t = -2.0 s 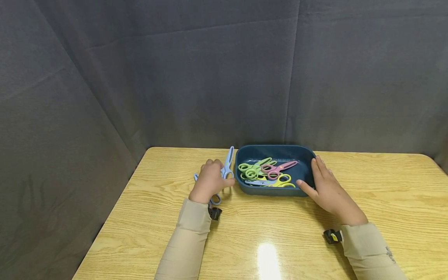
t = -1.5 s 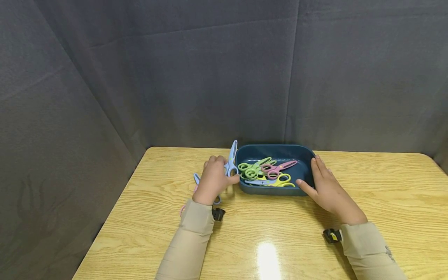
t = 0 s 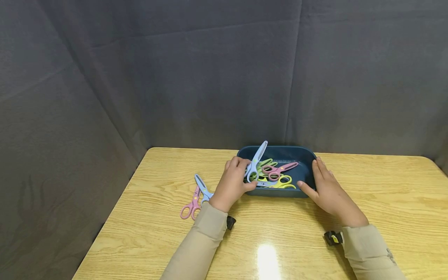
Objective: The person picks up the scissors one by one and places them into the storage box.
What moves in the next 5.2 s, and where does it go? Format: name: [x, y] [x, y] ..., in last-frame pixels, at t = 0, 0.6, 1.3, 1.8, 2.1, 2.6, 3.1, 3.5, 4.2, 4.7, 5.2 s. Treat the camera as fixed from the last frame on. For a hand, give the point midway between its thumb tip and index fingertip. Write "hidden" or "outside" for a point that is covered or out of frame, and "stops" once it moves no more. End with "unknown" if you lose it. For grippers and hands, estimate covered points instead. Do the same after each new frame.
light blue scissors: [255, 161] [259, 165] [263, 169] [263, 171] stops
left hand: [253, 170] [257, 171] [259, 175] [260, 176] [260, 176] [262, 176] [263, 175] [260, 170] [245, 168] [224, 175] [212, 187]

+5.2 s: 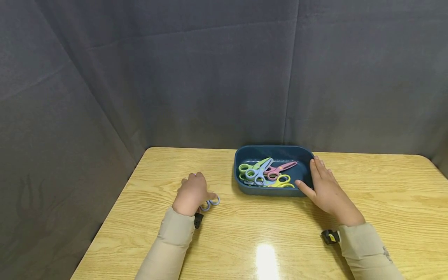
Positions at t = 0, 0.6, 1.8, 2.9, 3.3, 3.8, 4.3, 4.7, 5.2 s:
pink scissors: hidden hidden [198, 188] [196, 180] [195, 177] [196, 175] [198, 172] [202, 169] [210, 164]
light blue scissors: [206, 194] [206, 194] [208, 186] [208, 181] stops
left hand: [211, 187] [204, 206] [198, 197] [201, 187] [200, 181] [198, 179] [201, 177] [207, 175] [214, 172]

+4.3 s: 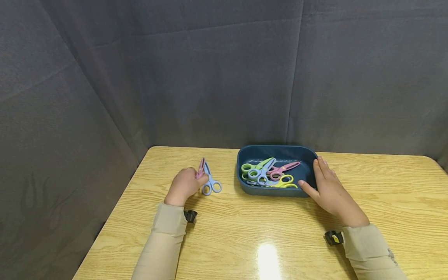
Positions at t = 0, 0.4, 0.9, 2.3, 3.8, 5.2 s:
pink scissors: [200, 172] [205, 168] [213, 163] [244, 160] [254, 166] [255, 167]
left hand: [204, 177] [209, 175] [216, 172] [245, 168] [256, 174] [255, 172]

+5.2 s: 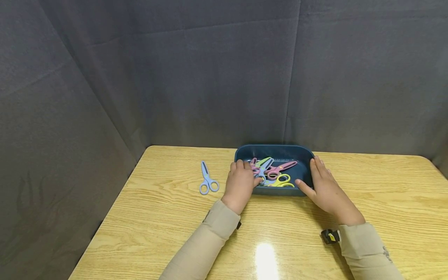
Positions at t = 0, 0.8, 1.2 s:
left hand: [253, 171] [251, 170] [241, 167]

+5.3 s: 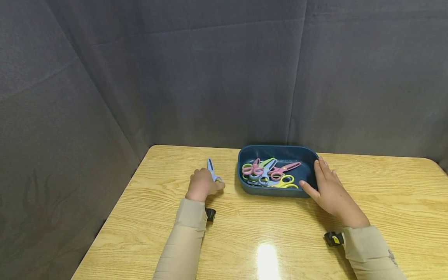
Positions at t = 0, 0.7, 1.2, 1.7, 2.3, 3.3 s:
light blue scissors: [213, 173] [218, 163] [225, 159] [239, 161] [248, 166] [259, 171]
left hand: [218, 181] [223, 173] [229, 169] [240, 171] [248, 177] [258, 181]

